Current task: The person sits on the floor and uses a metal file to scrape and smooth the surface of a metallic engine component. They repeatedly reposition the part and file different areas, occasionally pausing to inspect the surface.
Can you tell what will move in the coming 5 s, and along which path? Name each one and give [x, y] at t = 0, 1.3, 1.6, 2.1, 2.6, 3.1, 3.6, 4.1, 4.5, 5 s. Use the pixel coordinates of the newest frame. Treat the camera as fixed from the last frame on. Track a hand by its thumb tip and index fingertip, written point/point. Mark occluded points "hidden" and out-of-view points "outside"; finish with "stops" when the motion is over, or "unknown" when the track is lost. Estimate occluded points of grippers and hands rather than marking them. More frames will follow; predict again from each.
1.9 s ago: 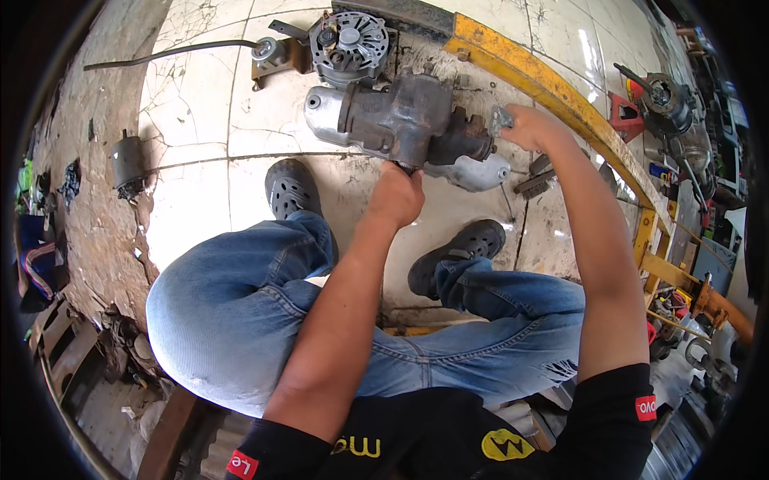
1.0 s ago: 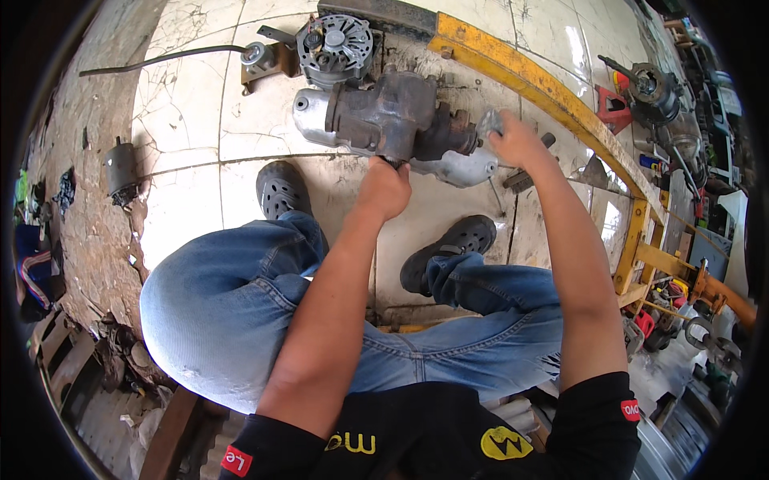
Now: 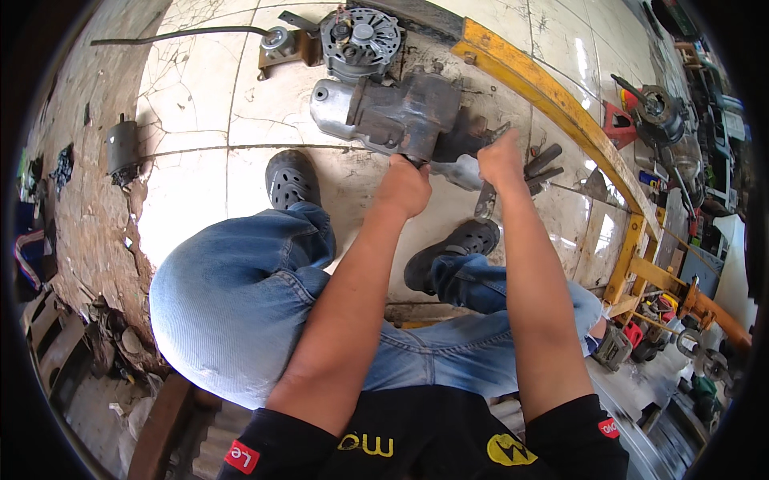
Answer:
flat metal scraper: [494, 160] [503, 172] [481, 169] [477, 170] [477, 169] [479, 157] [481, 148] stops
right hand: [489, 149]/[505, 139] [498, 153]/[501, 155] [482, 154]/[486, 155] [476, 153]/[482, 152] [472, 151]/[476, 155] [475, 136]/[479, 135] [474, 132]/[484, 128] [474, 129]/[485, 122] [475, 131]/[486, 126] [474, 129]/[485, 128]

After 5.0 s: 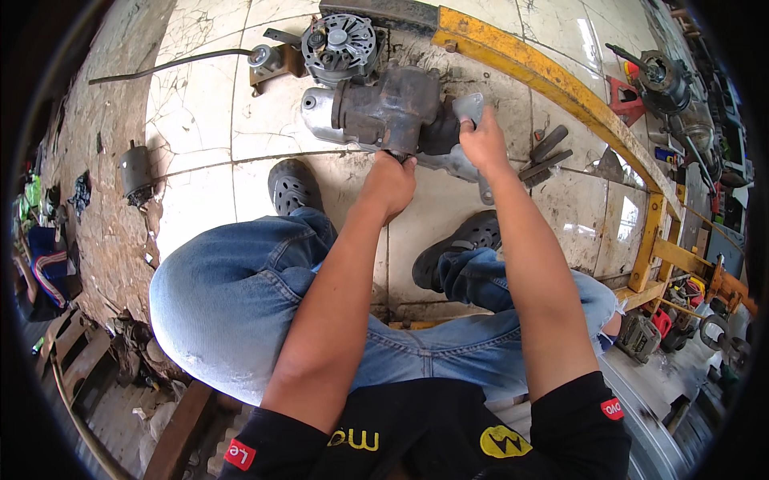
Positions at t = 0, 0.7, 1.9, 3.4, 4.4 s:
flat metal scraper: [476, 134] [473, 141] [476, 160] [495, 158] [493, 152]
right hand: [465, 119]/[479, 116] [464, 126]/[476, 123] [473, 153]/[485, 148] [489, 152]/[496, 159] [489, 144]/[497, 144]

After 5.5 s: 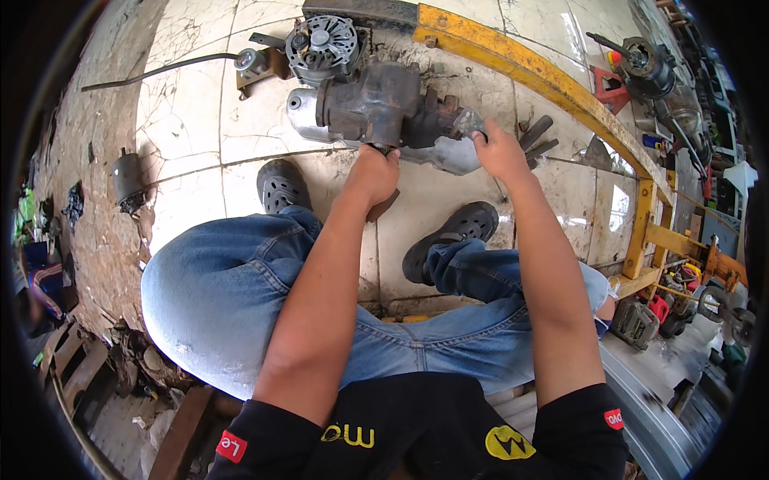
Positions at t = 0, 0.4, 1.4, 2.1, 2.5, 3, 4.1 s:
flat metal scraper: [478, 134] [463, 156] [458, 155] [454, 157] [448, 157] [455, 151] [456, 158]
right hand: [480, 133]/[486, 128] [462, 138]/[468, 141] [460, 139]/[468, 142] [455, 141]/[461, 145] [448, 139]/[455, 143] [453, 138]/[458, 139] [455, 148]/[460, 152]

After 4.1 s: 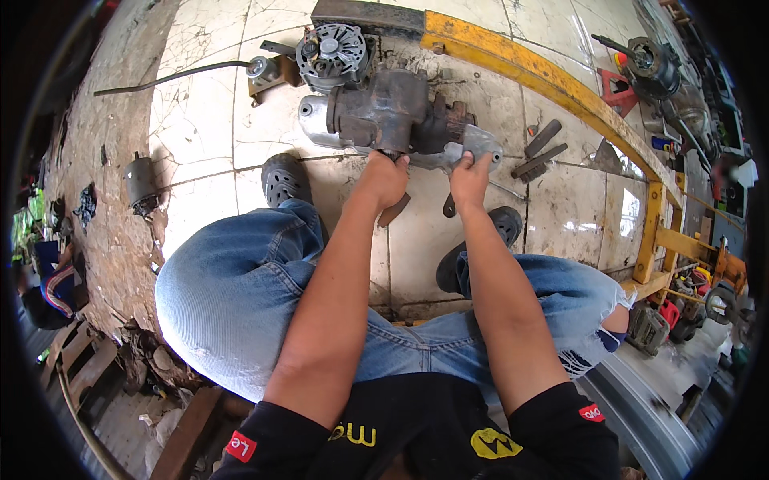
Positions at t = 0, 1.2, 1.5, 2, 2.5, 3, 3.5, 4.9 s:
flat metal scraper: [467, 162] [470, 161] [461, 161] [471, 159] [478, 165] [466, 161] [477, 164] [443, 206]
right hand: [466, 152]/[471, 157] [458, 151]/[463, 154] [447, 149]/[453, 149] [454, 154]/[462, 152] [462, 155]/[471, 155] [456, 156]/[465, 154] [460, 153]/[470, 150] [447, 195]/[449, 190]

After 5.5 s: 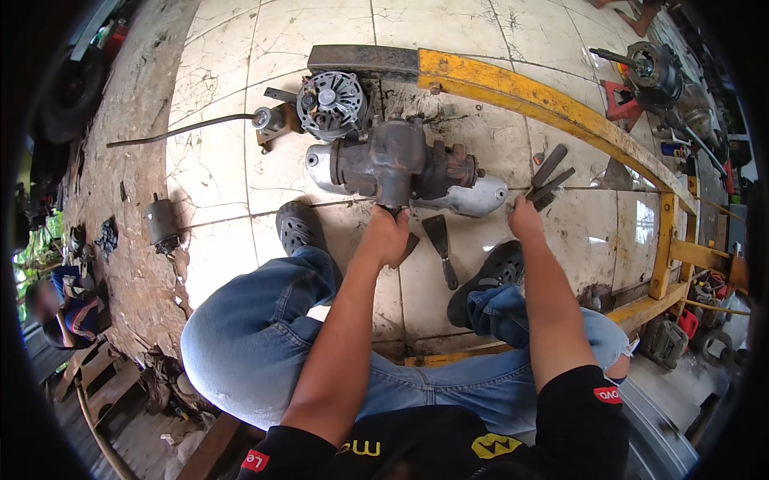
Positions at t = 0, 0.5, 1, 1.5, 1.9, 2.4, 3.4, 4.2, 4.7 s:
thin silver rod-shaped tool: [511, 206] [497, 135] [472, 93] [451, 130] [485, 115] [478, 158] [521, 111] [504, 134] [501, 107]
right hand: [514, 211]/[516, 200] [497, 123]/[499, 120] [465, 90]/[467, 90] [447, 114]/[451, 115] [474, 107]/[478, 110] [472, 147]/[471, 150] [511, 102]/[511, 105] [499, 116]/[499, 121] [482, 103]/[484, 107]

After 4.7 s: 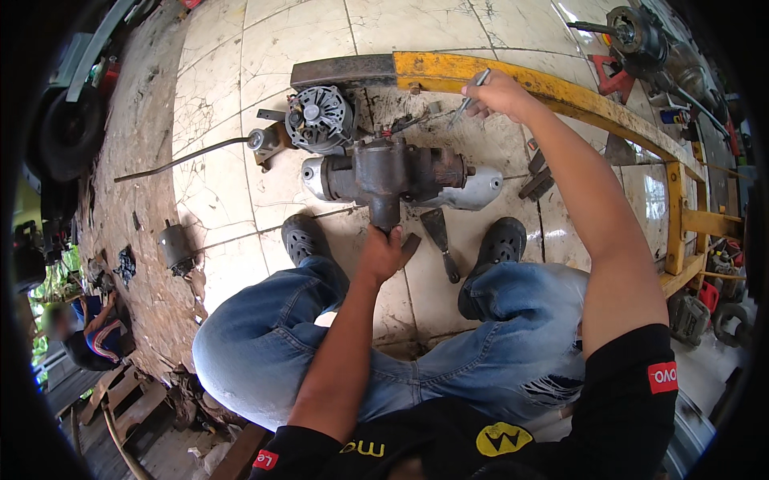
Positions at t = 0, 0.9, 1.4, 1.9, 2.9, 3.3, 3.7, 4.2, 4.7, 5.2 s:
thin silver rod-shaped tool: [470, 97] [439, 117] [447, 122] [460, 83] [442, 58] [427, 59] [406, 60] [407, 120] [401, 147] [393, 99]
right hand: [459, 96]/[462, 99] [435, 102]/[432, 106] [443, 104]/[444, 107] [450, 72]/[449, 74] [434, 50]/[432, 58] [417, 53]/[416, 60] [399, 50]/[400, 56] [400, 103]/[400, 110] [399, 123]/[399, 132] [390, 90]/[392, 94]

